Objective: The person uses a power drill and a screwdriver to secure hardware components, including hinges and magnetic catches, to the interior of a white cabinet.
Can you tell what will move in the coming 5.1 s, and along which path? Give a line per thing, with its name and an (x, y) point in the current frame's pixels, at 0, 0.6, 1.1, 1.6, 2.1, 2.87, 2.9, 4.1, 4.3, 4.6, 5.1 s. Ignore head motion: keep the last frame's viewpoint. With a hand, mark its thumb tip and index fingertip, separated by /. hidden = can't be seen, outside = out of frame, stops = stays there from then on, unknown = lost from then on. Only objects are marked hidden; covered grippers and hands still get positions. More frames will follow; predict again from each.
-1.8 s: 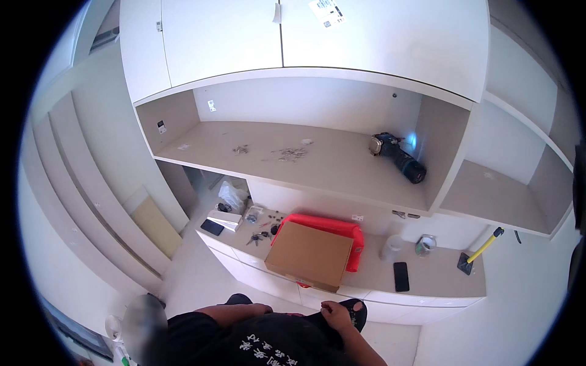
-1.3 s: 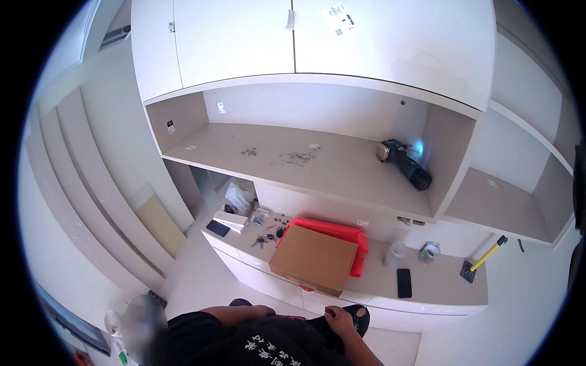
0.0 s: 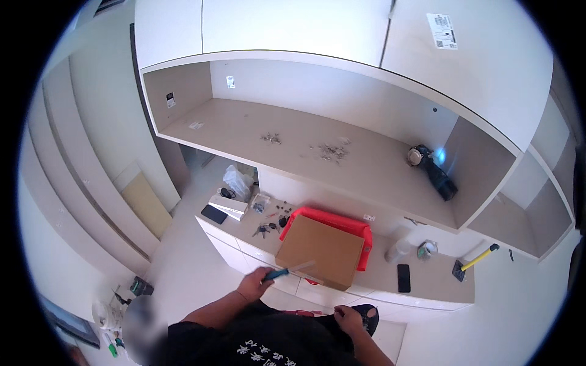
blue-handled screwdriver: (284, 272) (194, 123) (214, 121) (226, 124) (223, 123) (213, 118) (212, 118) (223, 121) stops
white cabinet door with a sticker tab: (169, 27) (169, 27) (169, 27) (169, 27) (169, 27) (169, 27) (169, 27) outside (107, 12) (112, 55) (112, 55)
white cabinet door with a dark tab: (293, 26) (293, 26) (293, 26) (293, 26) (293, 26) (293, 26) (293, 26) (293, 26) (293, 26) outside hidden
left hand: (271, 283)/(270, 270) (199, 147)/(194, 133) (221, 134)/(217, 124) (228, 137)/(226, 127) (227, 137)/(225, 127) (217, 132)/(215, 126) stops
right hand: (334, 313)/(336, 309) (320, 317)/(326, 314) (334, 291)/(338, 289) (304, 257)/(307, 251) (235, 81)/(227, 52) (219, 11)/outside (217, 11)/outside (88, 33)/(94, 23) (90, 70)/(87, 60) (200, 28)/(217, 17) unknown

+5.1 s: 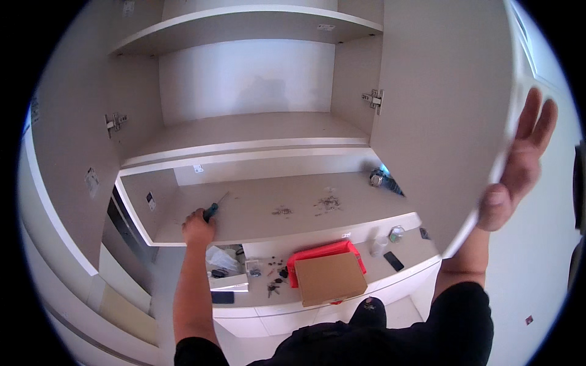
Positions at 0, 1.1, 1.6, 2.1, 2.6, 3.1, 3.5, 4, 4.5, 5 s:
blue cordless drill: (385, 180) (389, 183) (390, 213) (306, 254) (283, 172) (331, 119) (330, 120) (328, 120) (323, 122) (320, 118)
white cabinet door with a dark tab: (449, 110) (457, 132) (457, 132) (457, 132) (464, 125) (467, 121) (465, 126) (465, 130) (459, 133) (460, 129)
left hand: (210, 221)/(203, 212) (210, 221)/(204, 212) (229, 239)/(225, 225) (334, 259)/(317, 225) (292, 171)/(297, 160) (324, 95)/(339, 105) (326, 97)/(340, 105) (327, 97)/(340, 105) (325, 98)/(338, 106) (321, 96)/(337, 105)
right hand: (481, 188)/(510, 132) (396, 196)/(400, 183) (393, 236)/(400, 217) (322, 270)/(329, 244) (431, 212)/(453, 189) (445, 193)/(456, 174) (451, 194)/(459, 173) (456, 196)/(458, 174) (459, 196)/(460, 174) (458, 195)/(455, 172)

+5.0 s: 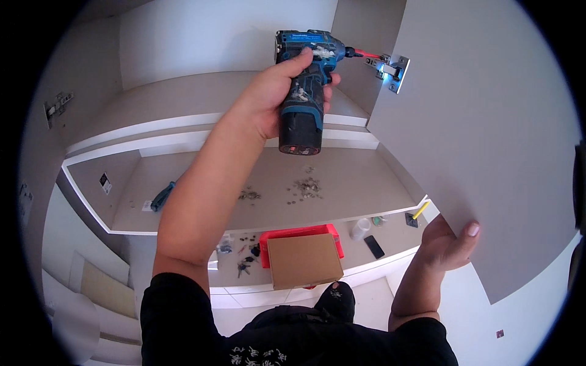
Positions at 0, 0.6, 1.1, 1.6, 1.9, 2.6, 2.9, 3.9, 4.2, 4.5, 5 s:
blue cordless drill: (306, 81) (305, 82) (307, 94) (307, 95) (304, 94) (305, 93) (306, 95) (303, 94) (305, 95) (305, 93) (298, 91)
white cabinet door with a dark tab: (483, 128) (482, 130) (485, 122) (483, 131) (481, 131) (477, 139) (481, 140) (484, 133) (484, 134) (483, 133) (469, 143)
left hand: (305, 50)/(328, 66) (302, 51)/(325, 64) (311, 64)/(328, 82) (308, 63)/(327, 79) (313, 61)/(329, 81) (308, 59)/(328, 83) (309, 59)/(329, 81) (304, 61)/(325, 76) (306, 61)/(327, 77) (315, 61)/(329, 81) (315, 66)/(323, 84)
right hand: (477, 228)/(477, 191) (472, 223)/(478, 191) (429, 161)/(438, 145) (392, 126)/(404, 114) (392, 123)/(410, 115) (397, 124)/(418, 117) (399, 127)/(419, 119) (403, 126)/(419, 119) (400, 126)/(419, 118) (401, 125)/(417, 117) (392, 122)/(409, 116)

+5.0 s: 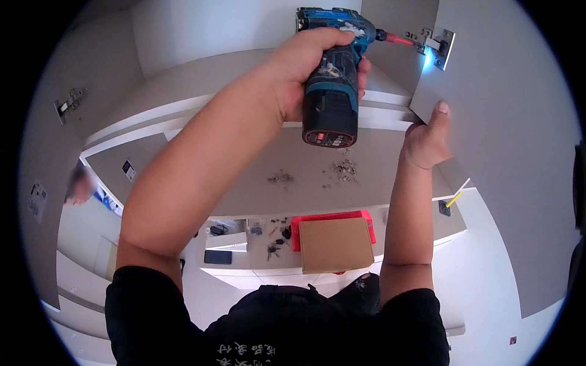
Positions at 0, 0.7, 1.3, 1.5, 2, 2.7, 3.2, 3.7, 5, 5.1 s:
blue cordless drill: (333, 66) (332, 56) (348, 55) (347, 55) (346, 55) (339, 47) (253, 184) (211, 302) (247, 296) (259, 285)
white cabinet door with a dark tab: (510, 133) (526, 109) (531, 109) (528, 108) (522, 109) (515, 113) (528, 105) (532, 131) (319, 20) (319, 20)
left hand: (351, 38)/(360, 58) (338, 31)/(354, 46) (359, 32)/(369, 46) (358, 32)/(369, 46) (356, 30)/(369, 46) (359, 25)/(367, 43) (246, 191)/(263, 183) (214, 307)/(217, 297) (257, 303)/(251, 284) (274, 299)/(265, 274)
right hand: (435, 103)/(452, 98) (431, 102)/(436, 97) (432, 103)/(446, 95) (434, 103)/(447, 96) (431, 103)/(446, 96) (423, 100)/(437, 93) (415, 143)/(429, 124) (448, 256)/(476, 266) (310, 229)/(307, 212) (315, 268)/(312, 243)

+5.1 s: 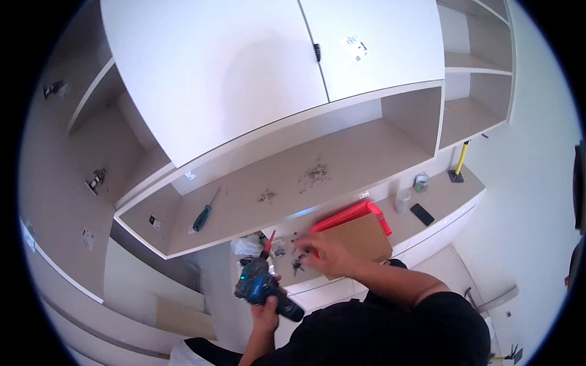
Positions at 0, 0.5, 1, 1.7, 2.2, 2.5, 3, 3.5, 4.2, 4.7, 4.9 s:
blue cordless drill: (263, 286) (361, 177) (376, 146) (379, 145) (378, 145) (377, 146) (377, 146) (376, 145) (377, 143) stops
white cabinet door with a sticker tab: (60, 183) (60, 183) (60, 183) (117, 153) (127, 144) (128, 152) stops
left hand: (275, 296)/(268, 277) (256, 253)/(251, 238) (104, 328)/(95, 321) (169, 201)/(133, 193) (179, 188)/(149, 169) (179, 188)/(149, 170) (175, 191)/(145, 169) (228, 231)/(214, 224) (250, 235)/(236, 227) (257, 244)/(240, 226) (258, 245)/(241, 227)
right hand: (304, 262)/(295, 242) (381, 207)/(379, 173) (399, 155)/(389, 138) (394, 155)/(389, 137) (394, 154)/(390, 138) (395, 153)/(391, 137) (394, 152)/(390, 137) (394, 151)/(390, 136) (398, 147)/(396, 133) (409, 153)/(410, 134) (412, 154)/(413, 135)

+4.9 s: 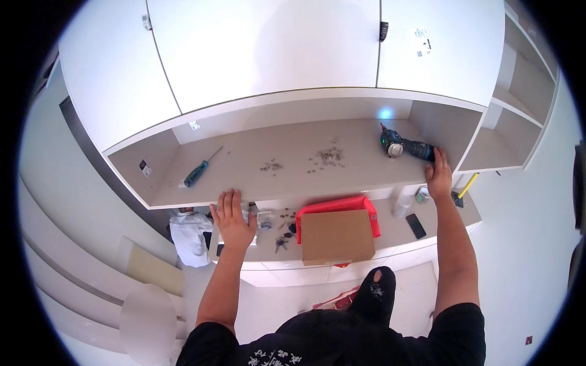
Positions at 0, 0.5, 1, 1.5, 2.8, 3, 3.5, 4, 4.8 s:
left hand: (249, 216)/(236, 193) (251, 216)/(241, 194) (255, 213)/(245, 192) (218, 182)/(210, 168) (198, 176)/(192, 168) (195, 176)/(189, 167) (190, 175)/(185, 167) (192, 180)/(186, 171) (200, 178)/(194, 170)
right hand: (430, 166)/(437, 148) (437, 167)/(441, 151) (444, 165)/(446, 157) (433, 179)/(437, 166) (419, 195)/(429, 173) (418, 196)/(427, 173) (416, 194)/(424, 173) (415, 195)/(422, 174) (339, 113)/(361, 69)

